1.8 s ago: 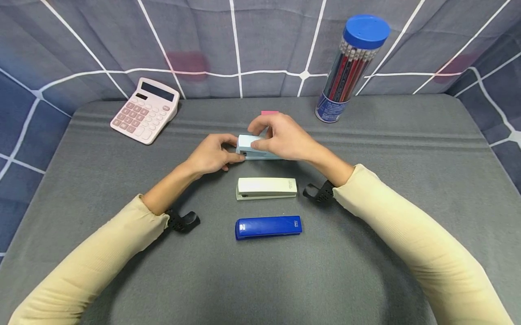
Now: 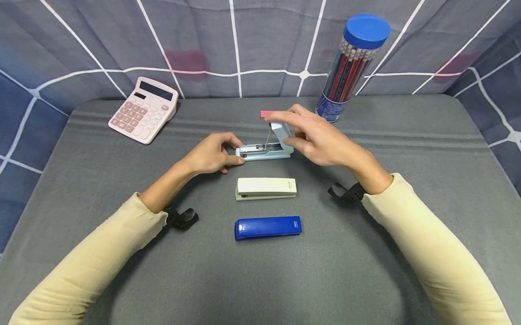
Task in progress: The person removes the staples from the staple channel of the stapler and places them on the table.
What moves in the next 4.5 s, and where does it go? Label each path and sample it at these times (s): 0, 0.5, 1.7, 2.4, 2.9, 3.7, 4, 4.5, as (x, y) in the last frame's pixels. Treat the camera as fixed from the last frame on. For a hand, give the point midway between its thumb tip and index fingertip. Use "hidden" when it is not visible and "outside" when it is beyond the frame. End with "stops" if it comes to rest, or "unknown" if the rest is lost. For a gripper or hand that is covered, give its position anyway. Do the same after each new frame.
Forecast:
light blue stapler: (267, 151) (273, 151) (272, 152) (258, 153) (256, 153) (256, 157) stops
right hand: (274, 128) (322, 129) (302, 130) (257, 154) (255, 156) (246, 150) (241, 150) (240, 144)

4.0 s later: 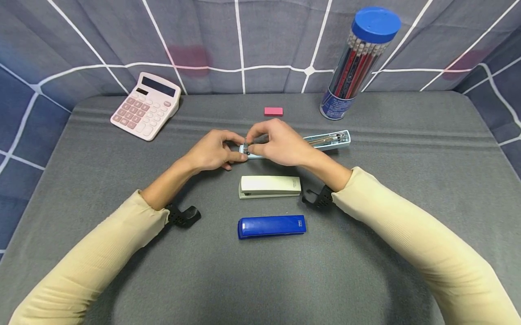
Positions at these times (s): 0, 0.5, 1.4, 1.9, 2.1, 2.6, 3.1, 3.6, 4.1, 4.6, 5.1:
light blue stapler: (258, 156) (258, 156) (264, 154) (269, 153) (268, 154) (272, 151) stops
silver staple strip: (247, 145) (246, 144) (250, 139) (260, 135) (262, 138) (300, 142) (357, 144) (376, 146) (368, 150) stops
right hand: (245, 148) (244, 141) (248, 140) (254, 136) (255, 141) (291, 145) (347, 145) (369, 145) (365, 150) stops

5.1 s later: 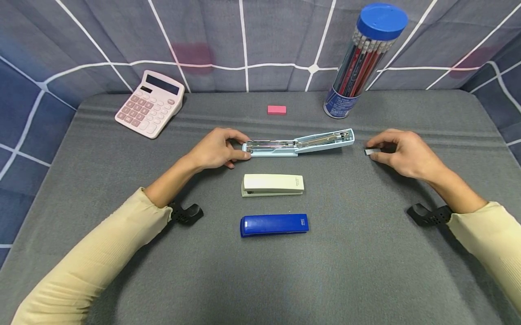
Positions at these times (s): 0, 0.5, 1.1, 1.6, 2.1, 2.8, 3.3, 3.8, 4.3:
left hand: (247, 149) (247, 150) (247, 150) (247, 149) (247, 149) (239, 169) (246, 189) stops
right hand: (370, 150) (373, 151) (373, 151) (358, 151) (297, 185) (294, 186) (293, 185) (267, 183) (258, 184)

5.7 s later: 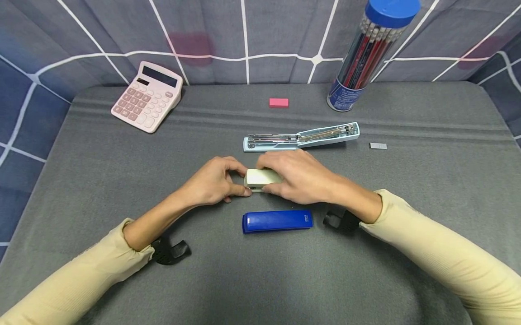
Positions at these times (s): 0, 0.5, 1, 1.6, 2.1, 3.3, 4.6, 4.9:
pale green stapler: (268, 179) (269, 178) (275, 180) (280, 183) (283, 182) (281, 183) (277, 184) (269, 185)
right hand: (257, 183) (260, 182) (272, 165) (318, 168) (357, 175) (285, 186) (266, 190) (266, 187)

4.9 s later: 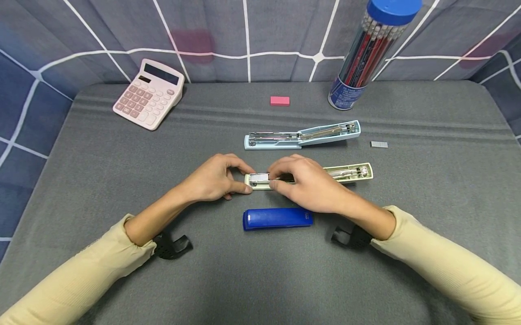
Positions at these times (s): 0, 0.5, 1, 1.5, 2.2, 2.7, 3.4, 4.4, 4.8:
pale green stapler: (269, 183) (275, 178) (272, 175) (272, 174) (263, 186) (266, 185) (279, 181) stops
silver staple strip: (260, 177) (255, 176) (254, 174) (254, 174) (259, 175) (263, 175) (281, 166) (373, 158) (385, 162)
right hand: (267, 184) (256, 182) (251, 177) (252, 178) (255, 178) (261, 178) (275, 169) (370, 162) (384, 165)

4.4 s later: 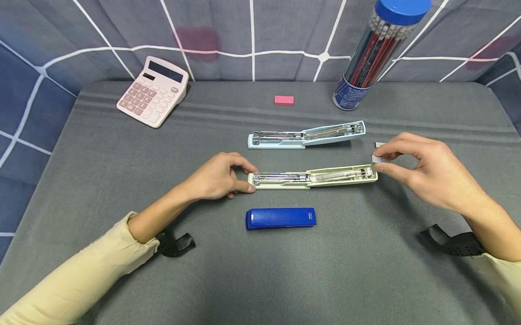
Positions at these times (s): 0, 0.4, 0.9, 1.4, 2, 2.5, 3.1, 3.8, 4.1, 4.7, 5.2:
dark blue stapler: (281, 218) (281, 218) (281, 218) (281, 218) (281, 218) (281, 218) (281, 218) (281, 218) (281, 218) (270, 222) (280, 213)
silver staple strip: (379, 159) (391, 164) stops
left hand: (254, 183) (254, 183) (254, 182) (254, 182) (255, 183) (255, 182) (253, 180) (251, 226) stops
right hand: (376, 163) (389, 166) (388, 168) (387, 169) (386, 151) (306, 204) (286, 219) (285, 220) (283, 221) (258, 227) (278, 222)

